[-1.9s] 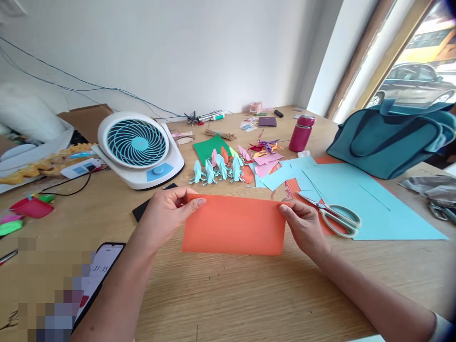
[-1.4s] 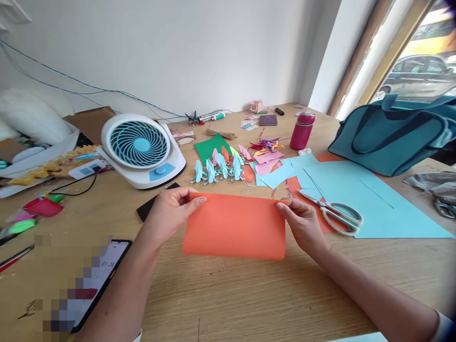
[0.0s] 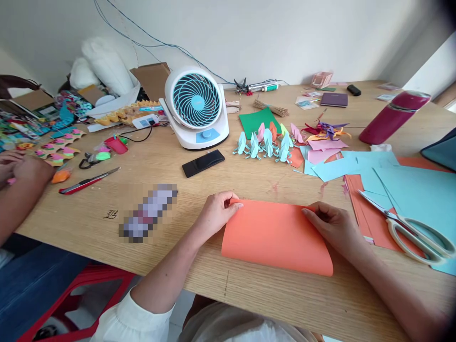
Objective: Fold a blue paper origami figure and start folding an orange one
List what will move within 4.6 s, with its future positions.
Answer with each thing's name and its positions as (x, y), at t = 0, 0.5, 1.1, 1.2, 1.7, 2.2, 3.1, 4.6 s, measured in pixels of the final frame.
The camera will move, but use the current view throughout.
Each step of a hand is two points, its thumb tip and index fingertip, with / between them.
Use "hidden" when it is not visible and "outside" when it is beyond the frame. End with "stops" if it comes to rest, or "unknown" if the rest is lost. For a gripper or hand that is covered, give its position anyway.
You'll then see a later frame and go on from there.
orange paper sheet: (275, 236) (274, 236) (274, 235) (273, 235) (276, 237) (265, 238) (278, 238) (277, 238)
left hand: (241, 205)/(238, 210) (239, 208)/(239, 211) (242, 207)/(255, 201) (246, 208)/(261, 210) (263, 217)/(267, 224) (269, 222)/(263, 224) (274, 249)/(270, 224) (267, 273)/(279, 217)
right hand: (303, 211)/(309, 221) (301, 214)/(307, 221) (301, 213)/(302, 207) (301, 212)/(301, 209) (300, 213)/(296, 217) (274, 240)/(270, 237) (263, 287)/(264, 283) (281, 292)/(273, 272)

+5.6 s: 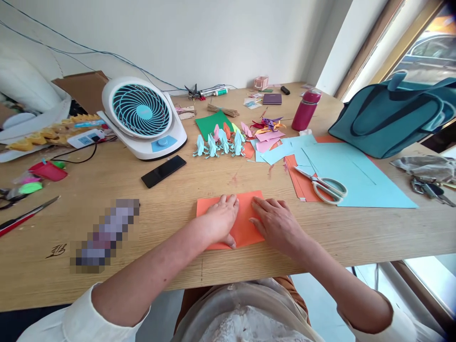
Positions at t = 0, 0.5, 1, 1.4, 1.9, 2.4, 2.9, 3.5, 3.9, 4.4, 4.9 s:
left hand: (232, 250)/(243, 204) (230, 252)/(248, 207) (232, 255)/(249, 207) (233, 250)/(250, 206) (233, 250)/(251, 206) (232, 251)/(251, 206) (233, 252)/(251, 207) (231, 251)/(251, 207) (230, 251)/(250, 206) (232, 253)/(244, 211) (232, 246)/(242, 238)
right hand: (252, 217)/(252, 207) (257, 215)/(255, 200) (269, 222)/(261, 213) (254, 261)/(244, 243) (255, 268)/(238, 245) (250, 271)/(238, 247) (258, 266)/(251, 244) (277, 259)/(272, 240) (282, 244)/(277, 230) (245, 199)/(235, 198) (240, 209)/(223, 204)

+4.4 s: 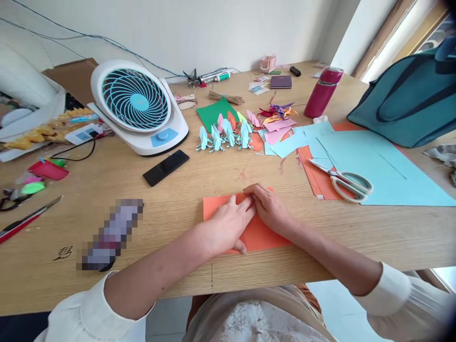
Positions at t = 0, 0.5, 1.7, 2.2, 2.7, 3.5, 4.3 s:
orange paper sheet: (246, 224) (243, 222) (244, 222) (244, 222) (245, 222) (245, 231) (256, 212)
left hand: (243, 256)/(254, 210) (243, 250)/(254, 241) (251, 316)/(240, 252) (233, 300)/(212, 256) (242, 297)/(226, 251) (237, 306)/(223, 263) (204, 217)/(210, 199)
right hand: (256, 198)/(244, 197) (249, 208)/(231, 202) (240, 212)/(230, 202) (241, 211)/(230, 202) (240, 211)/(230, 202) (258, 229)/(243, 205) (297, 200)/(286, 201)

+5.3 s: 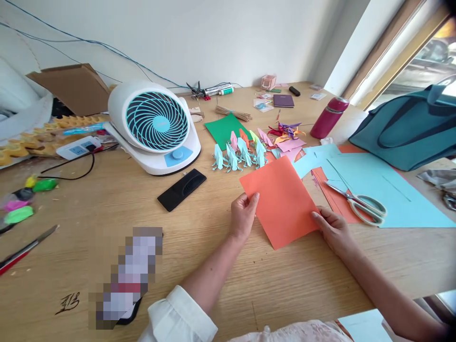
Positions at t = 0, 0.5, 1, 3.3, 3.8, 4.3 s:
orange paper sheet: (281, 201) (278, 211) (275, 214) (265, 208) (267, 211) (264, 208)
left hand: (260, 195)/(259, 203) (258, 196)/(256, 204) (264, 208)/(260, 201) (254, 205)/(251, 197) stops
right hand: (312, 215)/(303, 211) (304, 218)/(305, 227) (309, 221)/(312, 236) unknown

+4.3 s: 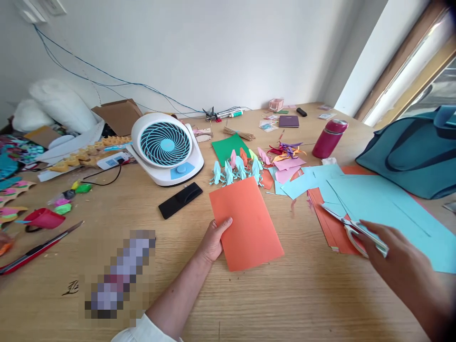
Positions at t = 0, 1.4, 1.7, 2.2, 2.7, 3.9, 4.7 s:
orange paper sheet: (245, 224) (277, 259) (267, 232) (266, 229) (248, 202) (244, 202) (251, 216)
white-handled scissors: (355, 230) (338, 243) (326, 234) (315, 244) (318, 267) (304, 294) (311, 302)
left hand: (233, 218)/(236, 214) (258, 243)/(267, 237) (242, 216)/(231, 189) (249, 214)/(252, 212) (233, 195)/(236, 192) (229, 195)/(232, 191) (238, 207)/(240, 204)
right hand: (362, 235)/(361, 225) (324, 248)/(322, 260) (304, 241)/(308, 241) (294, 248)/(298, 247) (314, 274)/(290, 267) (310, 290)/(279, 304) (323, 297)/(284, 329)

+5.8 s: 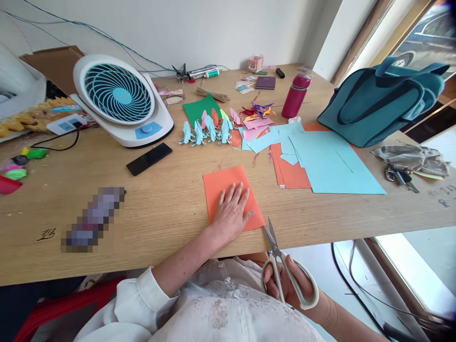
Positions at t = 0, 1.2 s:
orange paper sheet: (232, 199) (241, 210)
white-handled scissors: (281, 263) (294, 273)
left hand: (252, 210)/(249, 190) (274, 214)/(262, 190)
right hand: (285, 252)/(264, 280) (303, 268)/(286, 300)

